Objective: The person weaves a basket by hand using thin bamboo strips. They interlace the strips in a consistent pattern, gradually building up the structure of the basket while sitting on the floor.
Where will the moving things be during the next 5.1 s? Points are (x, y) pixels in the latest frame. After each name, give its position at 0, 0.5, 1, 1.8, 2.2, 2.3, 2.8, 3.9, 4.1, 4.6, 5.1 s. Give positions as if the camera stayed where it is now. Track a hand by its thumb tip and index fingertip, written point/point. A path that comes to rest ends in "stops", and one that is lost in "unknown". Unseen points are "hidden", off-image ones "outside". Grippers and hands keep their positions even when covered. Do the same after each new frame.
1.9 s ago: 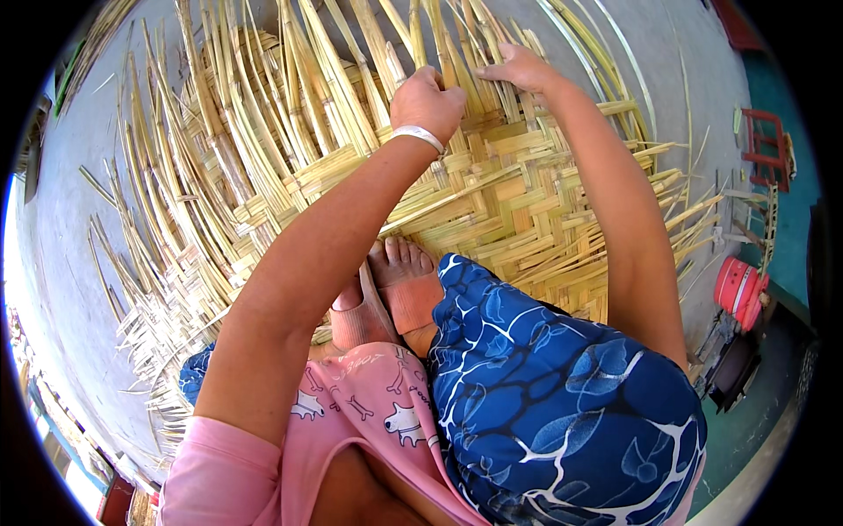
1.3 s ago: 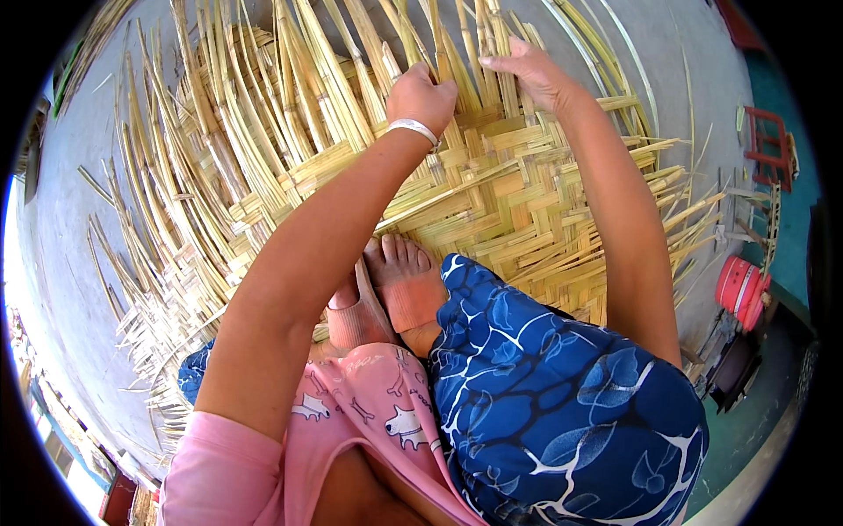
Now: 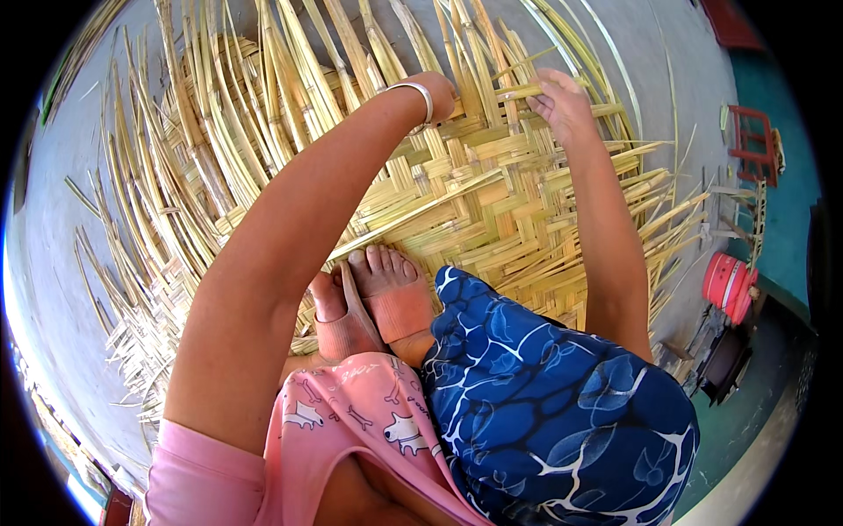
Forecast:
flat yellow-green bamboo strip: (514, 93) (510, 91) (513, 103) (522, 75) (538, 110) (536, 112) (524, 116) (524, 116) (524, 116) hidden hidden
long pale yellow bamboo strip: (375, 234) (375, 234) (375, 234) (375, 234) (375, 234) (375, 234) (375, 234) (375, 234) (375, 234) (237, 311) (134, 294)
left hand: (434, 106)/(450, 98) (440, 108)/(447, 96) (442, 109)/(450, 101) (512, 91)/(500, 87) (508, 82)/(492, 78) (509, 81)/(490, 77) (503, 84)/(493, 73) (286, 199)/(285, 184) (265, 287)/(255, 268) (262, 278)/(258, 275) (160, 238)/(155, 234)
right hand: (540, 79)/(537, 70) (532, 72)/(530, 63) (537, 92)/(534, 86) (532, 81)/(529, 70) (507, 84)/(510, 70) (508, 84)/(509, 72) (517, 83)/(512, 71) (511, 101)/(527, 79) (517, 103)/(525, 72) (355, 246)/(347, 242) (290, 156)/(282, 156)

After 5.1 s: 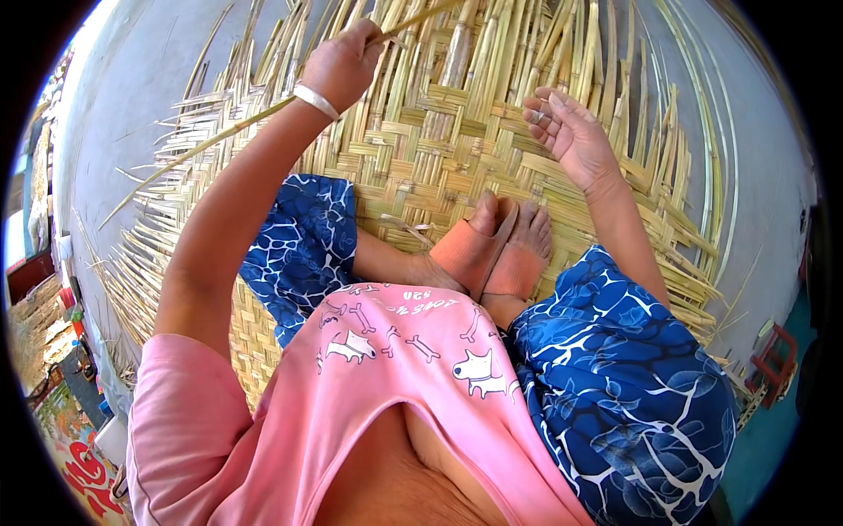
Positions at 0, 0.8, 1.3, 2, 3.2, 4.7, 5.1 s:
long pale yellow bamboo strip: (369, 43) (369, 35) (367, 40) (377, 47) (378, 37) (376, 68) (383, 73)
left hand: (377, 47)/(372, 41) (388, 45)/(377, 45) (386, 56)/(377, 48) (385, 60)/(379, 56) (382, 59)/(377, 52) (408, 34)/(415, 39) (423, 30)/(435, 42)
right hand: (555, 99)/(540, 93) (512, 78)/(509, 68) (501, 67)/(504, 66) (486, 55)/(497, 66) (487, 59)/(492, 69) (486, 36)/(488, 47) (491, 7)/(481, 13)

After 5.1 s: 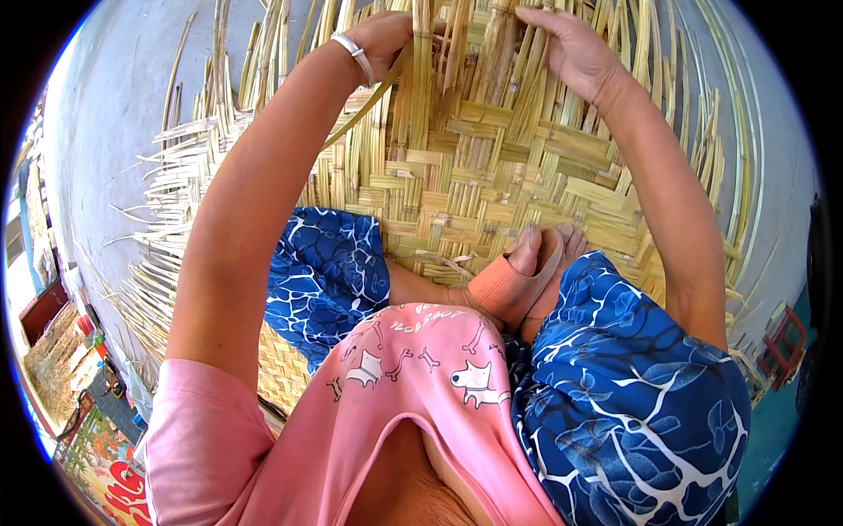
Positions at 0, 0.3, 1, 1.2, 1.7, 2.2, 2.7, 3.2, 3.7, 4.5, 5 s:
long pale yellow bamboo strip: (389, 79) (403, 77) (401, 55) (392, 74) (523, 101) (525, 100) (529, 110) (541, 86) stops
left hand: (433, 24)/(447, 36) (483, 6)/(492, 23) (408, 46)/(405, 43) (387, 58)/(377, 66) (365, 76)/(349, 87) (365, 74)/(347, 71) (533, 104)/(533, 85) (546, 97)/(530, 92) stops
right hand: (524, 9)/(509, 11) outside (603, 68)/(585, 62) (615, 123)/(600, 116) (630, 139)/(616, 132) (647, 148)/(633, 139) (656, 158)/(641, 147) (633, 99)/(626, 89) (626, 92)/(634, 91) (610, 37)/(616, 32) (613, 75)/(611, 76)

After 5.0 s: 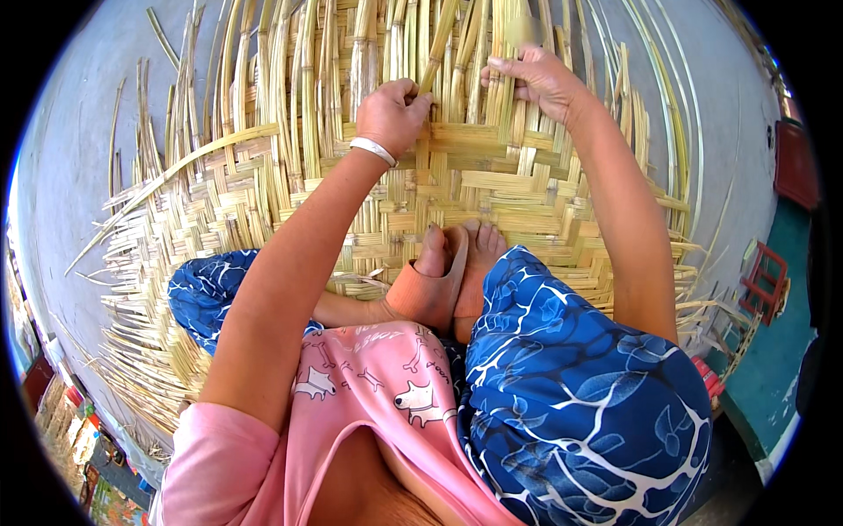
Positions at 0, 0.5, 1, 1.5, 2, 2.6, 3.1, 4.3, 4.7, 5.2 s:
long pale yellow bamboo strip: (424, 87) (429, 95) (432, 104) (429, 121) (451, 116) (450, 118) (441, 117) (456, 117) stops
left hand: (428, 97)/(416, 100) (430, 101)/(421, 97) (424, 102)/(422, 98) (420, 130)/(429, 111) (534, 133)/(529, 113) (526, 105)/(508, 107) (534, 113)/(521, 105) (583, 144)/(569, 125) (583, 131)/(566, 125) (583, 123)/(563, 121)
right hand: (491, 55)/(495, 59) (488, 78)/(484, 79) (527, 89)/(522, 83) (523, 124)/(521, 114) (622, 143)/(605, 147) (539, 73)/(549, 57) (568, 72)/(555, 67) (638, 166)/(640, 158) (621, 133)/(616, 126) (598, 124)/(596, 116)

